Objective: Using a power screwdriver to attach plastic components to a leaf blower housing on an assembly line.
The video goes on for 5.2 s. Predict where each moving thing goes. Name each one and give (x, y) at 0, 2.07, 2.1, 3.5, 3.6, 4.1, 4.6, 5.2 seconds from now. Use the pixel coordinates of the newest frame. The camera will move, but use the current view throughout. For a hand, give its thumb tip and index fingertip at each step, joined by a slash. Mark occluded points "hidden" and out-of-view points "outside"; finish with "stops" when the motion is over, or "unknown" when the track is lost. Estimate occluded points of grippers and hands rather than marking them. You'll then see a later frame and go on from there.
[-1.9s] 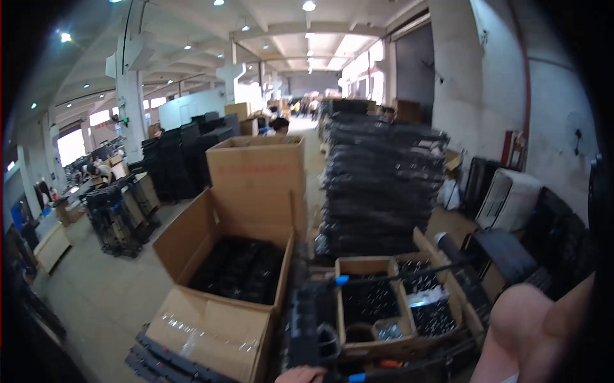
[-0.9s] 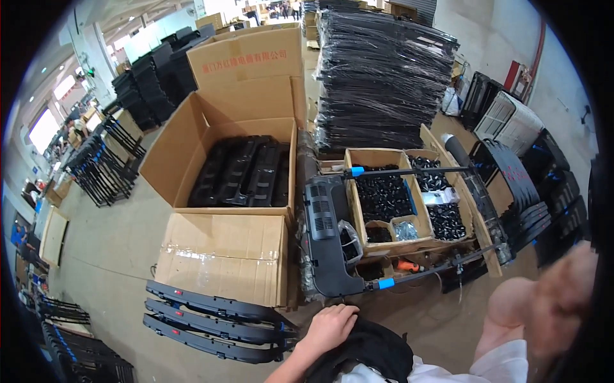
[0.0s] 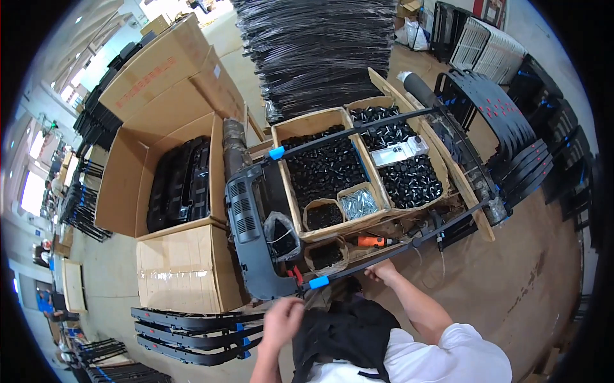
orange power screwdriver: (373, 241) (424, 245) (422, 243) (272, 240) (260, 243) (242, 227) (222, 212) (222, 213)
handful of small black screws: hidden hidden hidden (276, 261) (270, 259) (266, 248) hidden hidden
left hand: (300, 307)/(300, 303) (327, 236)/(333, 237) (326, 236)/(332, 237) (259, 252)/(269, 248) (256, 248)/(265, 245) (256, 241)/(263, 236) (234, 246)/(240, 244) (255, 248)/(250, 242)
right hand: (366, 265)/(366, 270) (407, 251)/(418, 217) (404, 248)/(414, 214) (282, 250)/(277, 224) (275, 252)/(269, 227) (258, 240)/(254, 215) (236, 225)/(234, 204) (238, 226)/(234, 206)

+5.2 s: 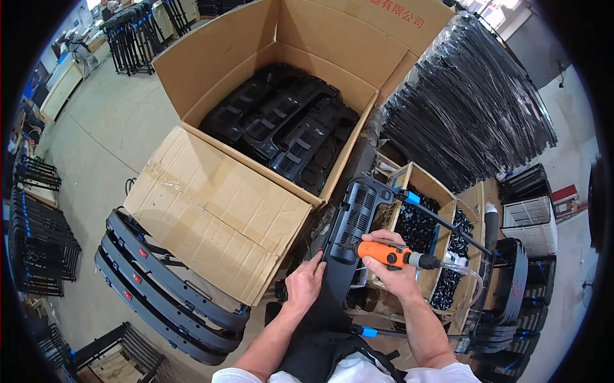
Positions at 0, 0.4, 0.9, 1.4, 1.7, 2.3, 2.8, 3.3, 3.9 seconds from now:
orange power screwdriver: (388, 254) (384, 253) (379, 249) (364, 242) (363, 242) (356, 247) (417, 299) (422, 318) (411, 338)
left hand: (324, 265)/(320, 253) (325, 262)/(321, 251) (326, 261)/(323, 250) (326, 262)/(323, 251) (326, 261)/(324, 251) (305, 255)/(307, 247) (338, 293)/(344, 299) (363, 315)/(366, 324) (348, 307)/(351, 316)
right hand: (365, 261)/(374, 236) (362, 260)/(370, 236) (358, 257)/(367, 231) (346, 251)/(350, 229) (345, 251)/(346, 234) (340, 257)/(345, 234) (401, 304)/(410, 285) (410, 322)/(419, 306) (400, 342)/(407, 324)

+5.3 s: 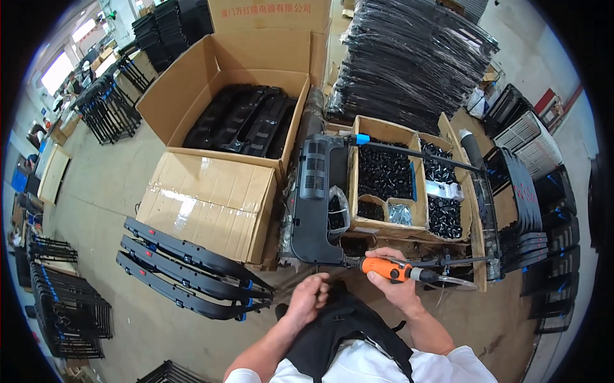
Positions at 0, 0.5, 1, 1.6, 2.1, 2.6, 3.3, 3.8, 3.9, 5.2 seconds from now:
orange power screwdriver: (390, 269) (386, 268) (380, 268) (364, 269) (373, 265) (373, 269) (365, 274) (358, 273) (354, 270) (354, 261)
handful of small black screws: hidden hidden hidden hidden (322, 293) (325, 288) (326, 285) (327, 283) (329, 280) (314, 280)
left hand: (318, 278)/(326, 277) (329, 249)/(336, 240) (325, 255)/(334, 246) (306, 263)/(312, 261) (321, 281)/(327, 279) (321, 274)/(330, 275) (320, 270)/(329, 271) (320, 266)/(332, 268) (320, 266)/(333, 268) (307, 263)/(317, 265)
right hand: (370, 277)/(378, 254) (369, 274)/(375, 252) (363, 275)/(366, 255) (352, 276)/(350, 260) (355, 276)/(354, 256) (356, 281)/(357, 259) (350, 285)/(350, 262) (343, 285)/(341, 262) (340, 280)/(339, 258) (336, 274)/(334, 250)

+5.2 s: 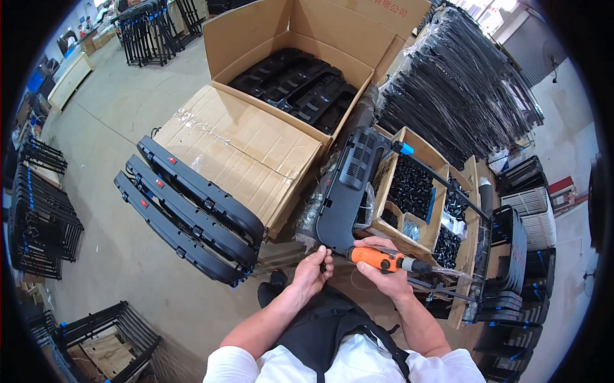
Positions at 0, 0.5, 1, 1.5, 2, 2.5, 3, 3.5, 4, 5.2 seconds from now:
orange power screwdriver: (381, 259) (394, 254) (372, 220) (347, 215) (345, 215) (363, 210) (422, 196) (440, 154) (417, 130) (419, 130)
handful of small black screws: (322, 266) (339, 256) (335, 246) hidden hidden hidden (366, 204) (396, 191) (387, 182) (382, 160)
left hand: (322, 247)/(329, 252) (334, 237)/(342, 240) (329, 229)/(341, 230) (330, 233)/(337, 237) (326, 231)/(331, 234) (318, 224)/(324, 230) (361, 186)/(369, 190) (391, 178)/(398, 179) (387, 168)/(391, 172) (373, 147)/(380, 148)
right hand: (360, 266)/(365, 242) (376, 261)/(380, 239) (353, 229)/(356, 204) (335, 223)/(332, 206) (333, 223)/(331, 207) (348, 220)/(346, 200) (406, 202)/(411, 181) (428, 155)/(432, 142) (409, 133)/(409, 124) (408, 134)/(408, 122)

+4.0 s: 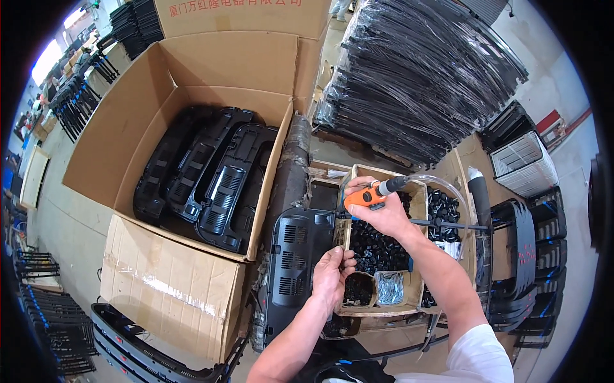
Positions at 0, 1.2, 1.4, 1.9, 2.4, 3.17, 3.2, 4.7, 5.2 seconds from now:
orange power screwdriver: (366, 196) (365, 206) (365, 207) (353, 190) (336, 185) (328, 189) (327, 189) (342, 217) (309, 210)
handful of small black screws: (342, 266) (330, 234) (330, 232) (338, 234) (340, 268) hidden hidden (316, 241) (336, 279)
left hand: (338, 248)/(345, 250) (316, 219)/(324, 218) (315, 217)/(323, 216) (322, 221)/(337, 219) (331, 252)/(343, 249) (332, 247)/(337, 242) (331, 246)/(337, 241) (298, 229)/(311, 224) (329, 265)/(338, 261)
right hand: (352, 208)/(351, 187) (347, 223)/(346, 196) (347, 223)/(346, 196) (335, 206)/(335, 179) (319, 203)/(318, 178) (317, 206)/(315, 191) (317, 206)/(314, 192) (322, 235)/(319, 203) (292, 229)/(288, 201)

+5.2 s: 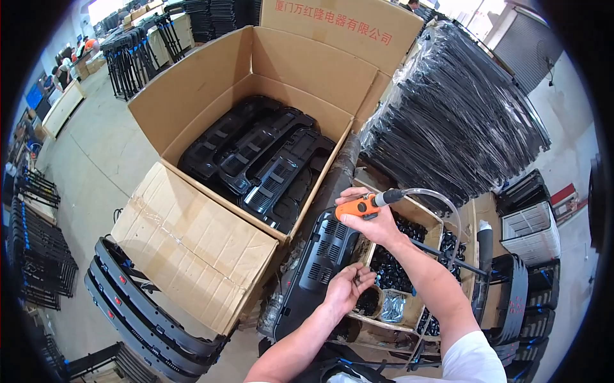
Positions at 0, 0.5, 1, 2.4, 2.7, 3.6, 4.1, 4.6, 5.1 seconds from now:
orange power screwdriver: (360, 207) (343, 213) (343, 209) (445, 350) (443, 348) (413, 277) stops
handful of small black screws: (356, 281) (350, 288) (336, 306) hidden hidden hidden hidden hidden hidden
black plastic knob: hidden hidden hidden hidden (376, 263) (358, 345) (358, 339) (358, 332) (358, 326)
left hand: (353, 266)/(361, 264) (347, 275)/(357, 273) (333, 295)/(344, 292) (373, 305)/(370, 303) (377, 271)/(377, 262) (358, 340)/(362, 336) (374, 327)/(375, 327) (368, 321)/(369, 315) (365, 328)/(364, 322)
right hand: (344, 219)/(345, 195) (331, 226)/(329, 211) (329, 223)/(329, 202) (437, 348)/(446, 337) (434, 347)/(442, 336) (393, 282)/(390, 287) (380, 301)/(381, 299) (388, 303)/(387, 300) (374, 328)/(371, 323)

